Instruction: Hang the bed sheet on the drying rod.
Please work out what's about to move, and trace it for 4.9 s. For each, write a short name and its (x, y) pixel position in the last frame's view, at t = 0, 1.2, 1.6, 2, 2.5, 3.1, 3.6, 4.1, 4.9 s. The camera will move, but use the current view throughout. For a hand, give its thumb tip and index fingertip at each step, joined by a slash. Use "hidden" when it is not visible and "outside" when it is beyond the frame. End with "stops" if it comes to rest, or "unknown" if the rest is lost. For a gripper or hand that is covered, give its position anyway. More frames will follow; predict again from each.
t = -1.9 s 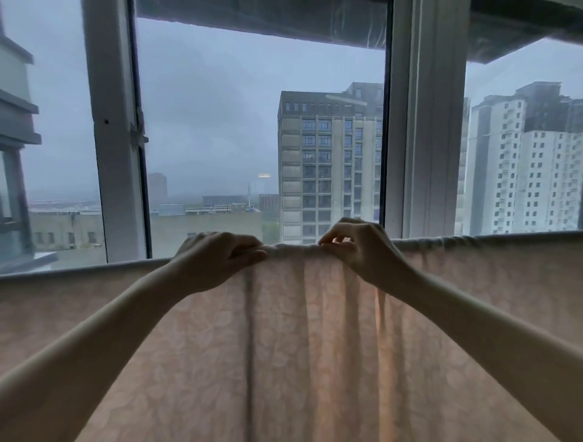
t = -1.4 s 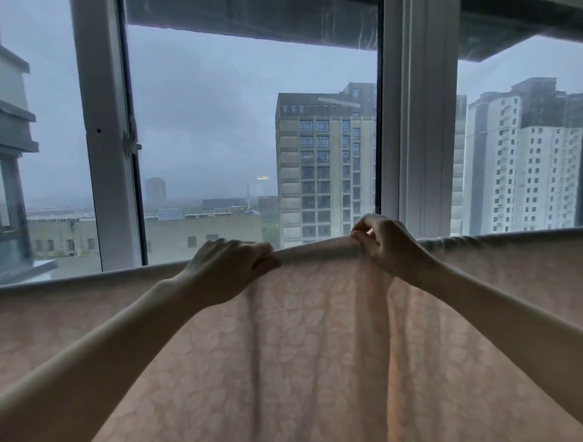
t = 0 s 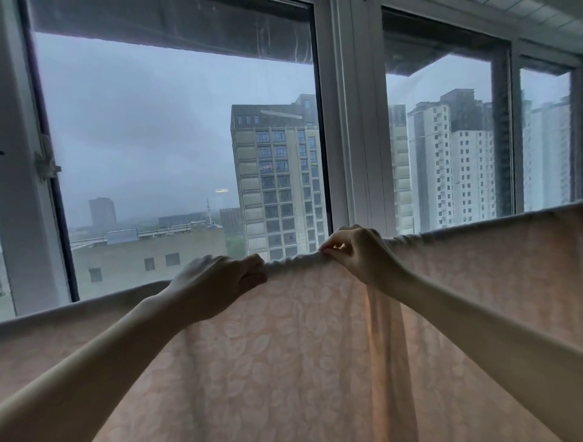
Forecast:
pink leaf-patterned bed sheet: (301, 351) (339, 335) (371, 329) (399, 325) (403, 321) (406, 316) (434, 305) (444, 312) (486, 304)
left hand: (267, 274)/(260, 268) (295, 267)/(313, 247) (355, 257)/(363, 239) (350, 253)/(358, 240) (346, 254)/(360, 239) (363, 252)/(382, 233) (406, 246)/(416, 229) (405, 245)/(417, 229) (435, 243)/(439, 222)
right hand: (325, 254)/(320, 248) (373, 237)/(371, 235) (396, 236)/(384, 237) (398, 231)/(390, 232) (409, 238)/(401, 231) (426, 226)/(421, 224) (455, 230)/(447, 224) (481, 207)/(476, 211) (495, 218)/(492, 222)

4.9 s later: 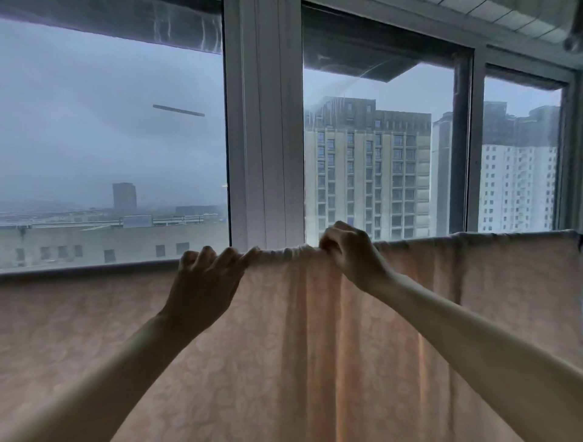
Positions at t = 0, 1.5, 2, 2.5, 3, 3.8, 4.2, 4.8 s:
pink leaf-patterned bed sheet: (278, 346) (318, 331) (330, 323) (363, 323) (369, 320) (371, 312) (403, 310) (407, 305)
left hand: (238, 268)/(252, 244) (309, 261)/(328, 239) (320, 259)/(327, 240) (350, 251)/(354, 240) (360, 250)/(356, 238) (371, 246)/(357, 243) (407, 245)/(414, 231) (405, 243)/(414, 231)
right hand: (329, 245)/(323, 250) (382, 243)/(378, 241) (395, 230)/(390, 229) (404, 241)/(398, 238) (438, 229)/(431, 227) (424, 228)/(422, 227) (445, 229)/(440, 229) (470, 215)/(465, 223)

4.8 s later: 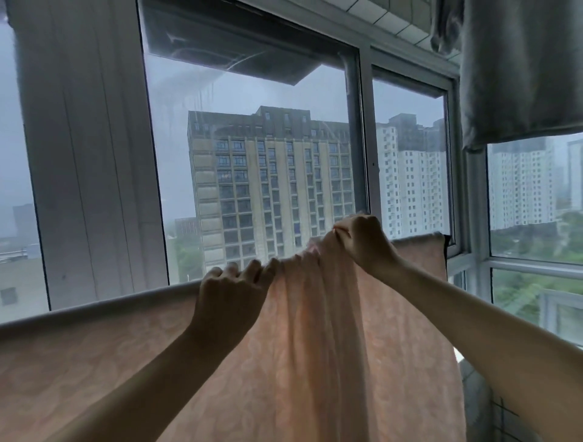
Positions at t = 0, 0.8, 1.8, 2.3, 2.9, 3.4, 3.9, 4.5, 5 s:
pink leaf-patterned bed sheet: (260, 365) (276, 361) (280, 356) (320, 348) (312, 352) (313, 344) (329, 341) (377, 332) (379, 332)
left hand: (254, 274)/(267, 256) (263, 278)/(271, 257) (271, 275)/(261, 261) (303, 275)/(326, 247) (315, 268)/(315, 247) (318, 270)/(316, 246) (351, 263)/(349, 245) (378, 251)/(384, 238) (374, 253)/(380, 238)
right hand: (340, 227)/(336, 237) (329, 237)/(325, 238) (331, 236)/(328, 237) (371, 254)/(362, 248) (380, 241)/(379, 242) (375, 247)/(371, 242) (394, 238)/(390, 239) (416, 239)/(409, 235) (438, 234)/(432, 233)

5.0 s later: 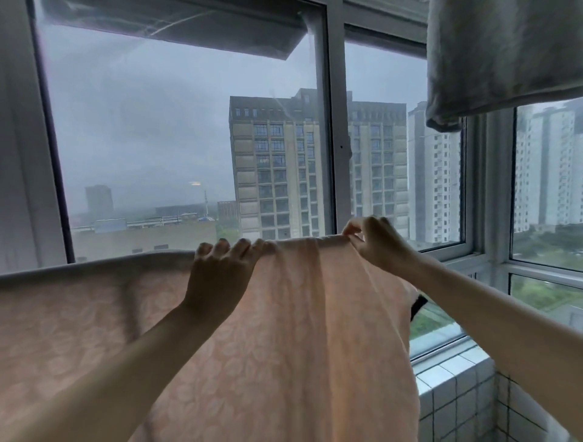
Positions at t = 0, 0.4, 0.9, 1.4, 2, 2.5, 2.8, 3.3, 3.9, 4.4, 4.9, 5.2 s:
pink leaf-patterned bed sheet: (228, 355) (224, 357) (233, 354) (222, 356) (225, 345) (243, 344) (250, 349) (263, 343) (241, 371) (235, 371) (202, 368) (155, 384)
left hand: (246, 256)/(255, 238) (247, 254)/(253, 239) (250, 252)/(254, 238) (247, 254)/(246, 240) (245, 254)/(245, 240) (267, 247)/(256, 246) (290, 240)/(287, 239) (276, 220)/(274, 226) (263, 235)/(263, 243) (247, 245)/(249, 248) (196, 257)/(200, 254) (108, 265)/(116, 253)
right hand: (350, 235)/(345, 233) (321, 235)/(317, 234) (364, 239)/(359, 240) (340, 238)/(333, 237) (359, 231)/(356, 232) (359, 251)/(353, 249) (343, 260)/(334, 257) (349, 220)/(345, 223) (335, 235)/(330, 234) (319, 234)/(318, 236) (293, 237)/(288, 240) (221, 249)/(225, 253)

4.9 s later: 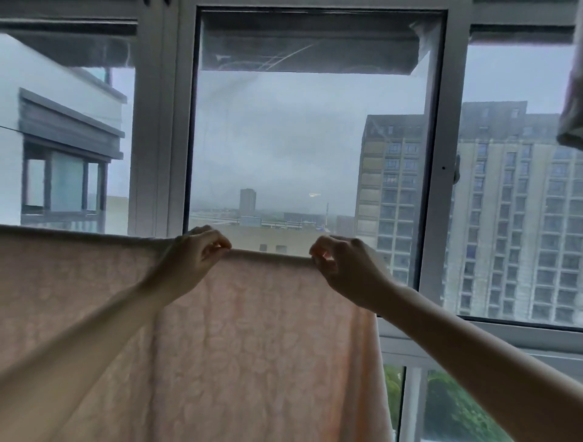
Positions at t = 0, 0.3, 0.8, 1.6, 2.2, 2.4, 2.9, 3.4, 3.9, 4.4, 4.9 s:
pink leaf-patterned bed sheet: (196, 342) (166, 340) (129, 326) (77, 328) (72, 337) (65, 337) (54, 343) (18, 347) outside outside outside
left hand: (226, 251)/(230, 249) (168, 241)/(178, 234) (92, 240)/(98, 237) (73, 231)/(77, 236) (68, 254)/(73, 249) (69, 245)/(70, 247) (61, 248)/(70, 234) (30, 244)/(45, 229) (11, 229)/(10, 245) (5, 223)/(7, 237) outside
right hand: (314, 253)/(311, 255) (241, 247)/(249, 253) (158, 235)/(168, 241) (159, 238)/(148, 236) (150, 249)/(150, 247) (144, 246)/(146, 233) (134, 258)/(118, 240) (74, 252)/(65, 231) (76, 256)/(53, 234) (78, 262)/(57, 242) (57, 257)/(47, 234)

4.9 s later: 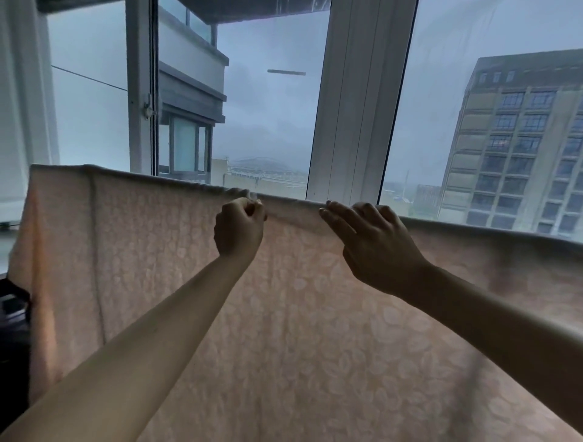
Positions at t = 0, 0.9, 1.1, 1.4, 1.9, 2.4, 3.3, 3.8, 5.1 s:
pink leaf-patterned bed sheet: (278, 324) (238, 308) (236, 303) (238, 303) (228, 299) (201, 295) (185, 285) (178, 285) (168, 269)
left hand: (257, 194)/(264, 215) (217, 186)/(222, 206) (215, 180)/(219, 200) (214, 183)/(220, 197) (191, 205)/(200, 214) (200, 199)/(206, 210) (157, 175)/(168, 190) (157, 195)/(165, 213) (128, 179)/(136, 197)
right hand: (347, 239)/(330, 209) (274, 227)/(265, 194) (268, 228)/(257, 194) (266, 221)/(254, 189) (252, 222)/(243, 197) (218, 213)/(211, 188) (224, 220)/(212, 187) (201, 213)/(192, 186) (178, 208)/(171, 181)

